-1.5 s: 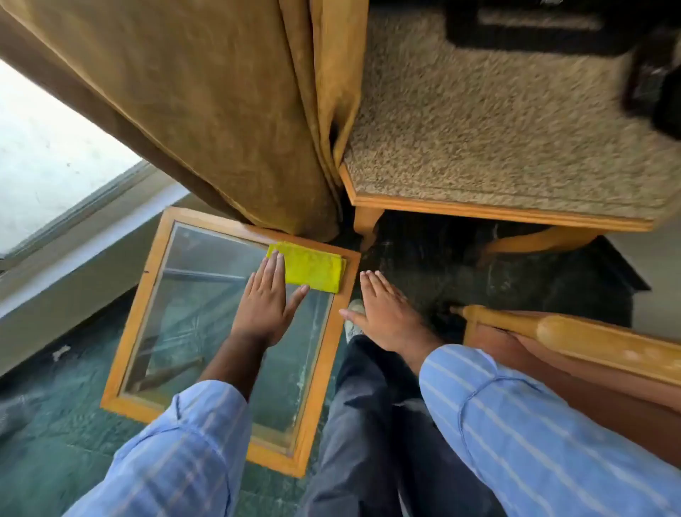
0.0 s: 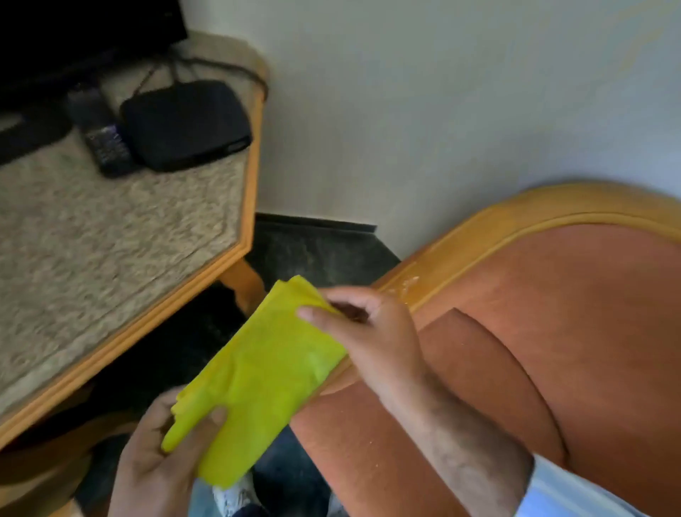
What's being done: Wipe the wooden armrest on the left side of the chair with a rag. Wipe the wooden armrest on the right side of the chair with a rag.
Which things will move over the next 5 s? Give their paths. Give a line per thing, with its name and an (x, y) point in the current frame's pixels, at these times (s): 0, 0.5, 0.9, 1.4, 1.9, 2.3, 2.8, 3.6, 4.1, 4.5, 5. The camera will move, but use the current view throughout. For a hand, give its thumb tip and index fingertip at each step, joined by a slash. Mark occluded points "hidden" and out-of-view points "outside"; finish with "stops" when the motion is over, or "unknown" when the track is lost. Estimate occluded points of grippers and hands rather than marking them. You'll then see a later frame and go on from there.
folded yellow rag: (259, 378) (392, 309) (404, 299) (315, 363) (410, 289) (350, 337) (356, 353) outside outside outside outside
left hand: (262, 389)/(244, 365) (358, 328)/(353, 323) (424, 320)/(426, 272) (338, 386)/(328, 344) (435, 300)/(434, 256) (367, 366)/(367, 317) (403, 316)/(390, 297) outside outside outside outside
right hand: (314, 307)/(316, 293) (435, 271)/(435, 256) (458, 231)/(457, 208) (458, 227)/(459, 200) (462, 227)/(458, 203) (468, 223)/(464, 202) (343, 375)/(357, 372) outside outside outside outside

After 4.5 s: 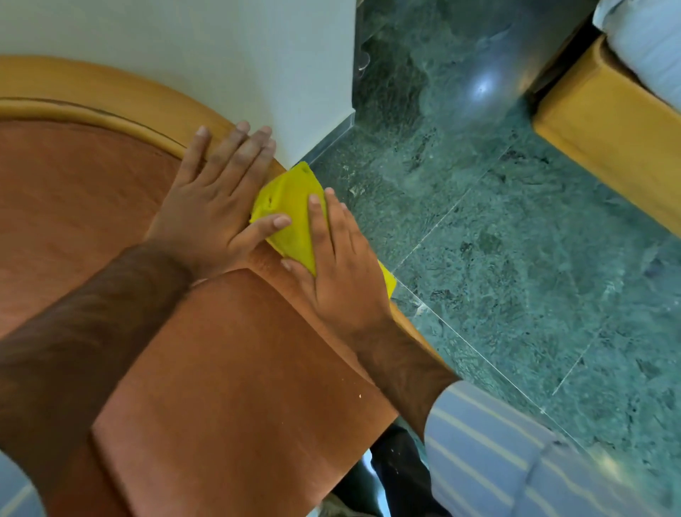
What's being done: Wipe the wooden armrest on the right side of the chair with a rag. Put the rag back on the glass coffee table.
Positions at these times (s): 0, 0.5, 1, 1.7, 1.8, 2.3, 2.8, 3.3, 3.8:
folded yellow rag: (321, 240) (457, 422) (331, 258) (276, 265) (210, 293) outside outside outside outside
left hand: (286, 211)/(265, 143) (289, 224)/(260, 141) (294, 213)/(262, 144) (195, 262)/(182, 255) (124, 303)/(100, 298) outside outside outside outside
right hand: (287, 256)/(318, 202) (430, 424)/(448, 371) (285, 260)/(319, 211) (333, 262)/(339, 248) (281, 264)/(295, 248) outside outside outside outside

